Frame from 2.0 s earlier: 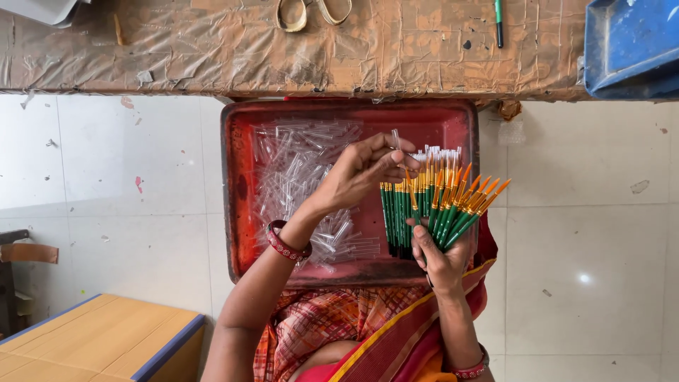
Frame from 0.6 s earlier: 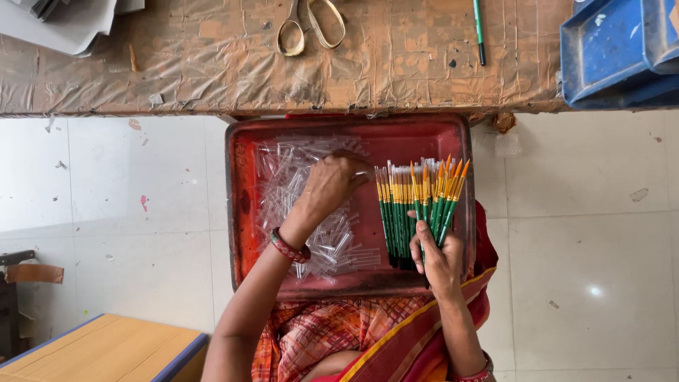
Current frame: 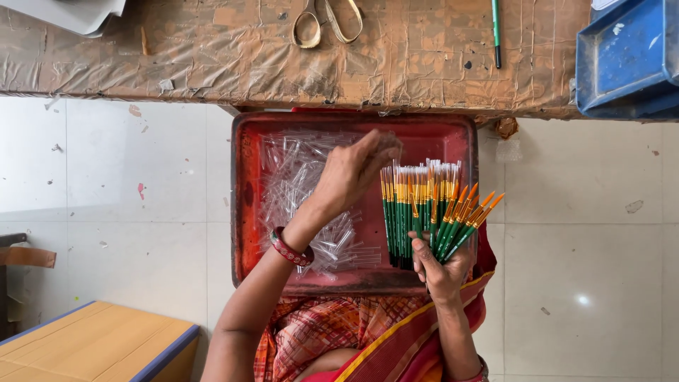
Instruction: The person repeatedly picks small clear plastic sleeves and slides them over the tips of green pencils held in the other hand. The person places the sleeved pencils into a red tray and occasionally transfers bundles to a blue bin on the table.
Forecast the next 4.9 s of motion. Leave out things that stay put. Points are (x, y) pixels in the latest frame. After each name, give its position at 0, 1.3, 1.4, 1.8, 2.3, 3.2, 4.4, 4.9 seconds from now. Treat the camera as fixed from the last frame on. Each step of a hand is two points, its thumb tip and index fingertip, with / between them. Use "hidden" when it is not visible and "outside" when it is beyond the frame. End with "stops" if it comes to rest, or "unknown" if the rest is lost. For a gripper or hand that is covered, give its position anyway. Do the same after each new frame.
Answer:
small bunch of green paintbrushes: (452, 228) (451, 216) (453, 222) (442, 212) (451, 216) (456, 198) (449, 221) (454, 210)
left hand: (387, 149)/(393, 146) (411, 176)/(420, 166) (405, 163)/(418, 160) (419, 190)/(417, 186) (412, 175)/(418, 167) (354, 204)/(349, 200) (409, 178)/(418, 177) (409, 186)/(406, 180)
right hand: (419, 241)/(416, 241) (433, 230)/(421, 226) (425, 237)/(421, 234) (427, 226)/(425, 218) (431, 231)/(421, 226) (442, 204)/(451, 196) (421, 237)/(417, 230) (444, 223)/(431, 212)

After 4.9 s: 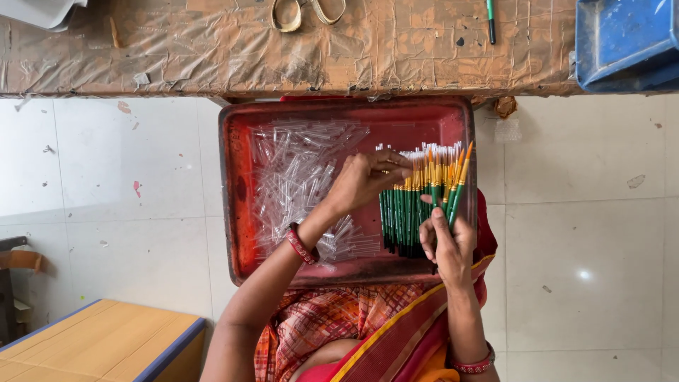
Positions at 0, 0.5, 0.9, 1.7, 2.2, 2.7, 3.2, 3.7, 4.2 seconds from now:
small bunch of green paintbrushes: (450, 197) (440, 210) (467, 194) (437, 213) (462, 192) (438, 199) (445, 196) (437, 198) (424, 211)
left hand: (403, 174)/(401, 168) (401, 161)/(407, 165) (380, 173)/(367, 158) (394, 159)/(409, 160) (350, 187)/(340, 189) (346, 128)/(345, 124) (341, 157)/(336, 155) (337, 157)/(342, 159) (386, 158)/(403, 153)
right hand: (440, 210)/(427, 199) (416, 225)/(406, 219) (448, 202)/(454, 185) (415, 230)/(402, 232) (446, 200)/(446, 188) (429, 211)/(420, 200) (438, 209)/(428, 198) (432, 212)/(421, 202) (417, 232)/(407, 229)

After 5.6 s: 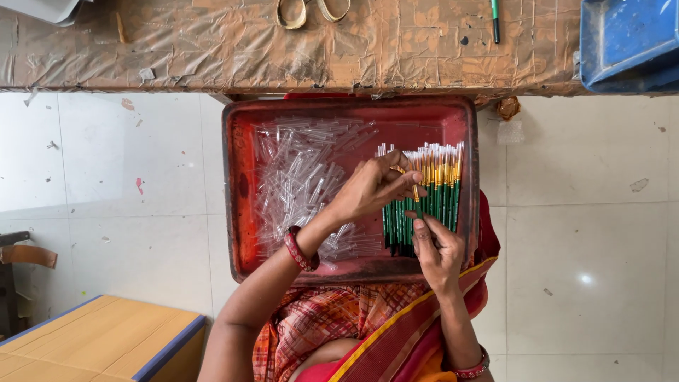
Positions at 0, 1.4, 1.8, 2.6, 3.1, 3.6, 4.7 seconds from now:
bundle of sleeved green paintbrushes: (430, 199) (423, 198) (430, 317) outside outside hidden outside
left hand: (412, 170)/(411, 174) (386, 207)/(388, 201) (466, 270)/(426, 112) outside outside (420, 177)/(478, 102) outside
right hand: (418, 223)/(410, 215) (418, 226)/(445, 201) (432, 218)/(457, 182) (391, 22)/outside (344, 124)/(391, 54) (324, 270)/(305, 261) outside

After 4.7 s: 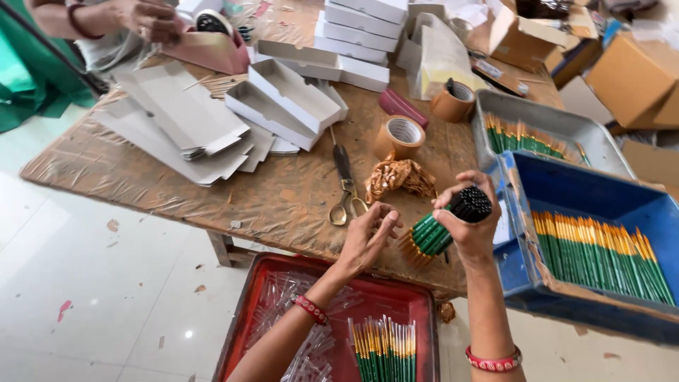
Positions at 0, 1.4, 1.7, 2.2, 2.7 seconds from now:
bundle of sleeved green paintbrushes: (443, 225) (443, 187) (477, 139) (534, 59) (504, 93)
left hand: (394, 214)/(394, 214) (385, 200)/(395, 213) (387, 197)/(395, 212) unknown
right hand: (435, 210)/(457, 181) (435, 214)/(449, 200) (439, 193)/(441, 184) (525, 110)/(522, 114) (521, 127)/(511, 125)

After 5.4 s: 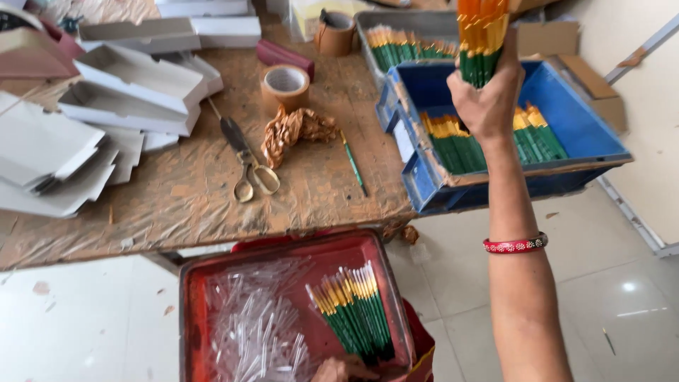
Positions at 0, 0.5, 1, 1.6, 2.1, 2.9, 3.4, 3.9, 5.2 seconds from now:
large bunch of unsleeved green paintbrushes: (483, 48) (367, 160) (365, 259) (359, 307) (361, 308) (399, 363) (399, 363) (410, 373) (365, 314)
left hand: outside outside/(372, 371) (357, 279)/(335, 218) (369, 294)/(363, 285) (370, 294)/(356, 281) unknown
right hand: (458, 74)/(475, 52) (330, 175)/(338, 167) (336, 291)/(344, 262) (334, 349)/(342, 328) (332, 347)/(339, 324) (385, 374)/(379, 368) (392, 373)/(382, 371) (379, 369)/(373, 365) (339, 352)/(341, 330)

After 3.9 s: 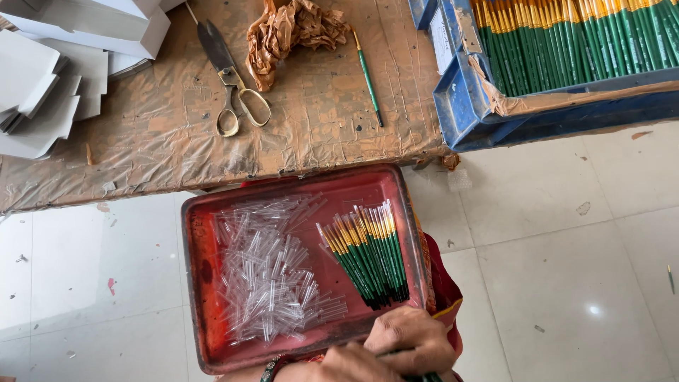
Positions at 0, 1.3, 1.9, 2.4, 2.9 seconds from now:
large bunch of unsleeved green paintbrushes: (414, 366) (381, 272) (385, 269) (382, 264) (388, 262)
single green paintbrush: hidden hidden (364, 248) (380, 331) (363, 340)
right hand: (376, 358)/(369, 352) (356, 305)/(359, 282) (357, 314)/(358, 289) (360, 301)/(360, 293) (368, 303)/(368, 292)

